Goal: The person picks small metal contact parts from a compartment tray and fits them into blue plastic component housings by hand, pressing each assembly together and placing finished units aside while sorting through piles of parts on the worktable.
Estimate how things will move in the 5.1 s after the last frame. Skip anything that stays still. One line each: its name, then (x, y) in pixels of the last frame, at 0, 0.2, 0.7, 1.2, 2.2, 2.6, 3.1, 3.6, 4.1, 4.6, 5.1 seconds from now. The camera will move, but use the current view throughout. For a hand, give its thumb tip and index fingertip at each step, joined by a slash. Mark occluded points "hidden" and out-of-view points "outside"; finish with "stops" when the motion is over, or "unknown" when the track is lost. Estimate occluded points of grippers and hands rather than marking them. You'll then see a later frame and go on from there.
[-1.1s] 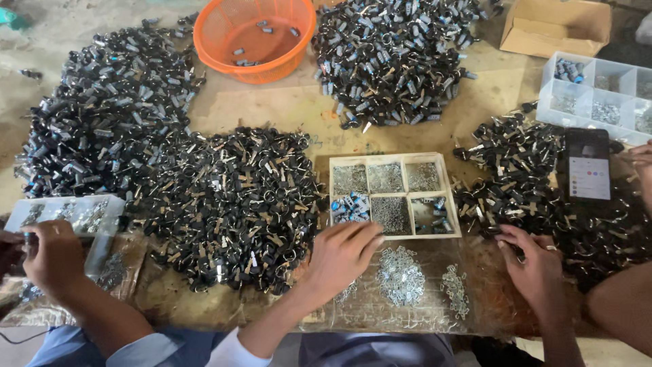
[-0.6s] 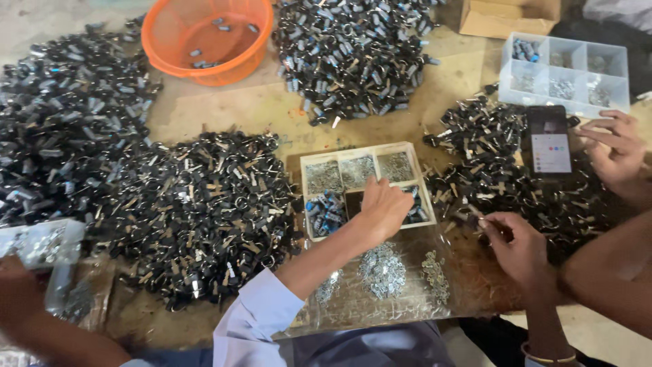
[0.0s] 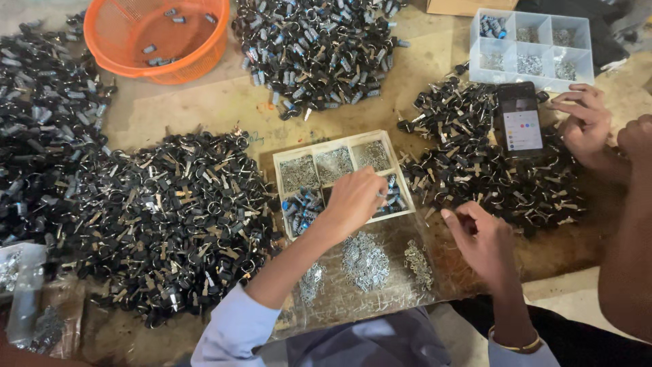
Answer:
blue-tipped metal lock cylinder: hidden (355, 201) (331, 208) (333, 204) (336, 210) (337, 211) (338, 209) (340, 203) (341, 205) (342, 214) (341, 214)
thin metal pick: (425, 217) (415, 223) (399, 228) hidden hidden hidden hidden hidden hidden hidden hidden
left hand: (380, 201)/(379, 194) (365, 207)/(363, 196) (335, 216)/(334, 203) (333, 213)/(329, 199) (337, 216)/(331, 204) (339, 217)/(331, 207) (339, 215)/(333, 205) (338, 214)/(332, 203) (339, 216)/(333, 206) stops
right hand: (446, 215)/(457, 216) (422, 229)/(433, 222) (400, 229)/(403, 218) (345, 212)/(345, 200) (346, 206)/(338, 203) (345, 207)/(337, 204) (347, 208)/(338, 200) (355, 200)/(354, 193) (356, 198)/(356, 191) (347, 209)/(341, 207) (345, 212)/(341, 207)

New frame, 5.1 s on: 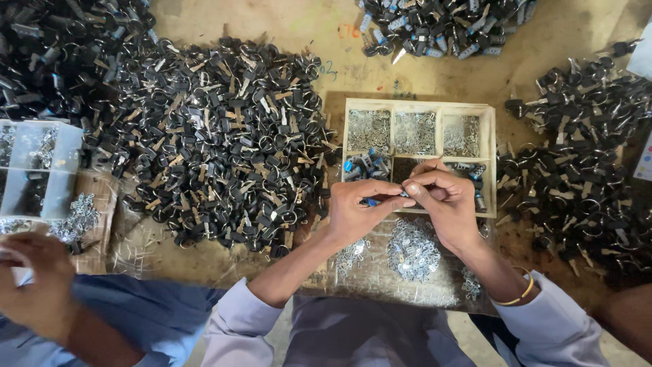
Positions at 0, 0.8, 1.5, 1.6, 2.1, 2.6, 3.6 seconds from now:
right hand: (408, 190)/(406, 184) (416, 195)/(412, 185) (416, 192)/(412, 182) (417, 192)/(413, 182) (423, 183)/(417, 171) (421, 177)/(429, 173) (415, 183)/(412, 182)

